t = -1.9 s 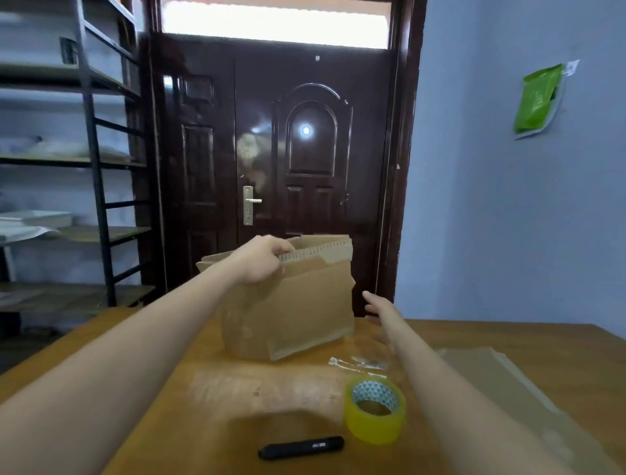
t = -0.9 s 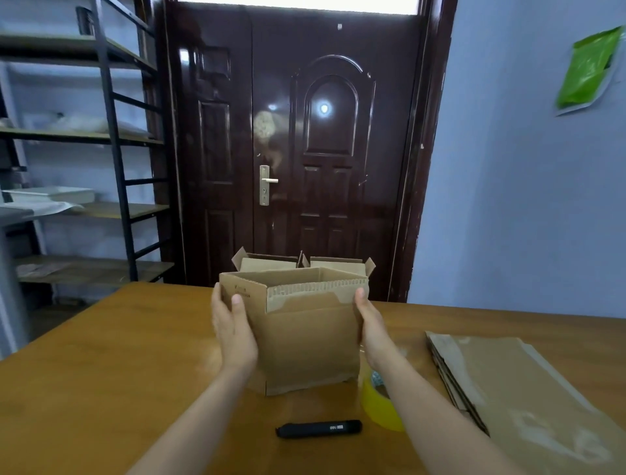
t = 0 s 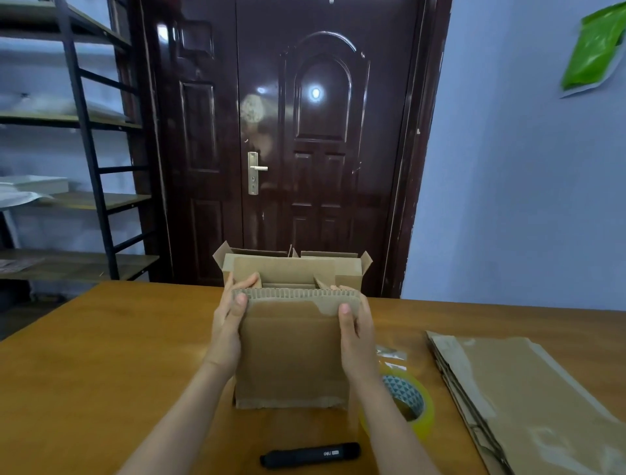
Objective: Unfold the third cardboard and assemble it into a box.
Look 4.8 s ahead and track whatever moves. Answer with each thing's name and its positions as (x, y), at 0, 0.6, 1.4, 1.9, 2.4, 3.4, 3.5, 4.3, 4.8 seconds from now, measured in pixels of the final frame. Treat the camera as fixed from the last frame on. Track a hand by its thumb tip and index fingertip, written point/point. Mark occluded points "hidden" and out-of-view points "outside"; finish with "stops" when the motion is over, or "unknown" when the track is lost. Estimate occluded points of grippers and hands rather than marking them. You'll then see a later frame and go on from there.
small brown cardboard box: (292, 335) (289, 340) (286, 350) (287, 351) (278, 352) (279, 371) stops
left hand: (245, 292)/(261, 274) (252, 293)/(261, 286) (242, 301)/(249, 296) (237, 300)/(250, 298) (225, 302)/(238, 301) (227, 331)/(239, 328) (226, 337)/(238, 329) (291, 329)/(287, 308) (292, 330)/(285, 307)
right hand: (342, 299)/(334, 289) (336, 303)/(330, 286) (339, 310)/(325, 293) (333, 304)/(321, 292) (327, 306)/(313, 296) (327, 334)/(312, 322) (323, 336)/(309, 323) (322, 328)/(313, 316) (440, 422)/(419, 390)

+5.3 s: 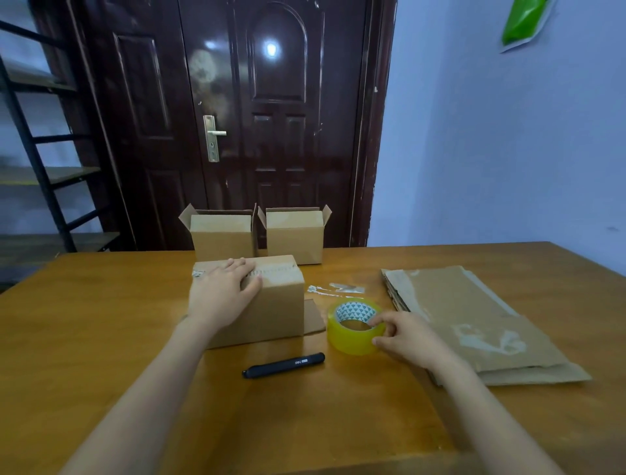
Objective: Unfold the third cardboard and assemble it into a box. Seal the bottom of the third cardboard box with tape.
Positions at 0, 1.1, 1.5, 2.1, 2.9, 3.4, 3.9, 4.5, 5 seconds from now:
yellow packing tape roll: (355, 326) (364, 299) (267, 245) (240, 253) (221, 243) (235, 239) (238, 238) (309, 230) (310, 237)
left hand: (260, 271)/(254, 255) (258, 272)/(255, 258) (241, 258)/(248, 248) (224, 234)/(231, 232) (198, 225)/(218, 237) (197, 245)/(208, 248) (200, 247)/(208, 248) (201, 234)/(219, 242) (198, 237)/(218, 247)
right hand: (370, 338)/(365, 323) (364, 259)/(373, 265) (238, 221)/(242, 226) (192, 239)/(201, 239) (206, 258)/(223, 243) (228, 248)/(228, 222) (224, 237)/(226, 215) (305, 241)/(295, 212) (316, 238)/(308, 217)

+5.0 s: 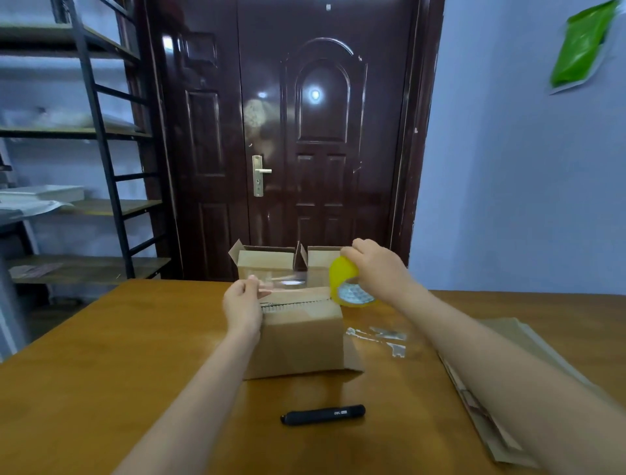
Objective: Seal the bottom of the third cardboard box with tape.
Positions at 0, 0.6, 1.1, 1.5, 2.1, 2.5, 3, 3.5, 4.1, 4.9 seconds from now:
yellow packing tape roll: (353, 281) (374, 296) (380, 301) (369, 318) (368, 322) (366, 325) (366, 328) (364, 330) (360, 331) (359, 333)
left hand: (248, 276)/(265, 287) (250, 278)/(258, 278) (236, 279)/(247, 278) (231, 283)/(236, 282) (225, 288)/(238, 294) (225, 292)/(239, 300) (234, 308)/(244, 315) (237, 327)/(240, 326) (275, 270)/(262, 254) (331, 296)/(312, 285)
right hand: (359, 282)/(352, 261) (380, 274)/(358, 261) (369, 282)/(358, 274) (360, 294)/(348, 288) (358, 300)/(346, 292) (358, 302)/(345, 292) (359, 306)/(346, 291) (357, 307)/(345, 296) (356, 309)/(344, 295) (350, 310)/(340, 299)

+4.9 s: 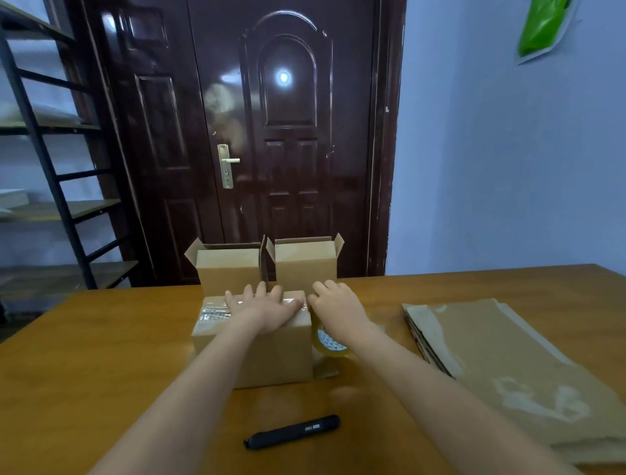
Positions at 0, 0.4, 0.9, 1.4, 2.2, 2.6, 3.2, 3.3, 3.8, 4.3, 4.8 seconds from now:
yellow packing tape roll: (333, 333) (334, 330) (346, 332) (344, 327) (350, 326) (350, 325) (349, 326) (350, 325) (348, 328) (347, 328) (342, 318)
black utility knife: (292, 432) (292, 432) (292, 432) (287, 436) (355, 341) (344, 340) (338, 360) (338, 365) (337, 395) (300, 434) (300, 434)
left hand: (299, 296)/(279, 284) (298, 297)/(281, 285) (299, 296)/(280, 285) (301, 298)/(290, 277) (298, 298)/(344, 305) (302, 300)/(346, 304) (301, 302)/(346, 303) (303, 303)/(346, 302) (301, 304)/(339, 299) (297, 301)/(325, 306) (295, 303)/(320, 313)
right hand: (320, 309)/(310, 298) (343, 316)/(322, 291) (349, 326)/(329, 290) (299, 431)/(294, 400) (357, 359)/(347, 351) (346, 346)/(344, 352) (341, 366)/(341, 377) (343, 371)/(343, 372) (343, 401)/(348, 387) (312, 399)/(305, 376) (321, 316)/(322, 301)

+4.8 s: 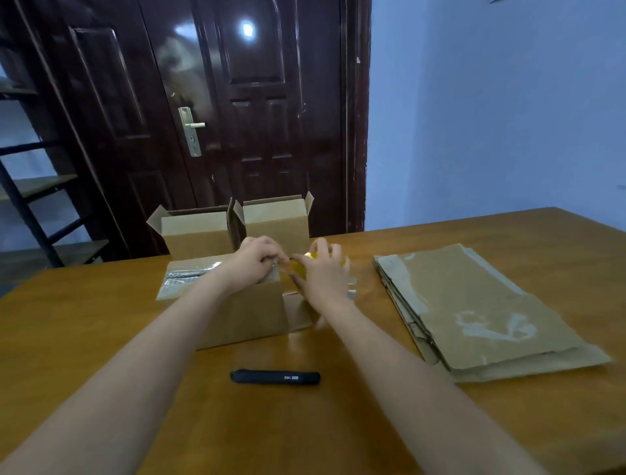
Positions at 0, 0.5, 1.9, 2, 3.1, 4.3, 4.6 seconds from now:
small brown cardboard box: (235, 306) (229, 304) (226, 302) (225, 302) (227, 305) (213, 262) (220, 272)
yellow packing tape roll: (311, 269) (315, 278) (342, 305) stops
left hand: (264, 260)/(290, 267) (272, 259)/(287, 275) (270, 266)/(287, 266) (264, 256)/(287, 243) (212, 264)/(176, 260) (157, 297)/(139, 256) (179, 302)/(160, 270)
right hand: (291, 270)/(293, 256) (300, 259)/(295, 251) (369, 292)/(362, 294) (358, 265)/(350, 268) (232, 262)/(271, 242) (274, 266)/(277, 229) (271, 277)/(271, 251)

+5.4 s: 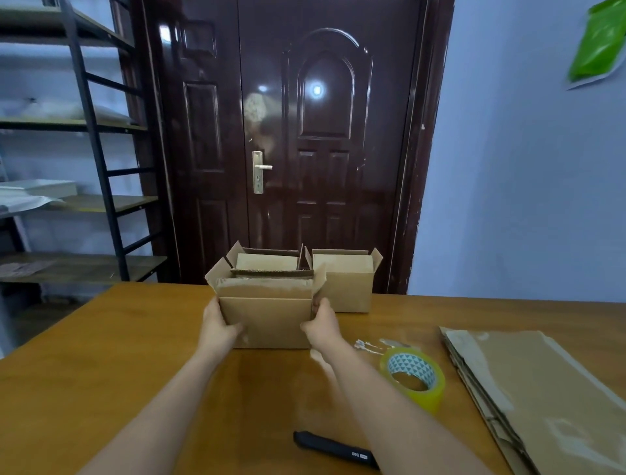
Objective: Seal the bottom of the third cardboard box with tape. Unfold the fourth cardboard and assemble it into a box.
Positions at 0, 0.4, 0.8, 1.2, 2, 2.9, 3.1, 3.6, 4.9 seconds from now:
brown cardboard carton with torn white patches: (540, 397) (540, 397) (540, 397) (540, 397) (524, 398) (529, 389) (514, 350) (418, 255) (306, 335)
left hand: (244, 325)/(226, 294) (245, 324)/(225, 289) (235, 356)/(220, 334) (318, 343)/(314, 322) (513, 386)/(490, 370) (500, 347)/(491, 344) (483, 314)/(486, 313) (407, 245)/(412, 235) (220, 257)/(206, 238)
right hand: (303, 326)/(308, 304) (304, 323)/(309, 302) (327, 325)/(328, 300) (387, 334)/(385, 305) (604, 397)/(623, 397) outside (618, 338)/(618, 339) (493, 303)/(486, 302) (387, 307)/(362, 312)

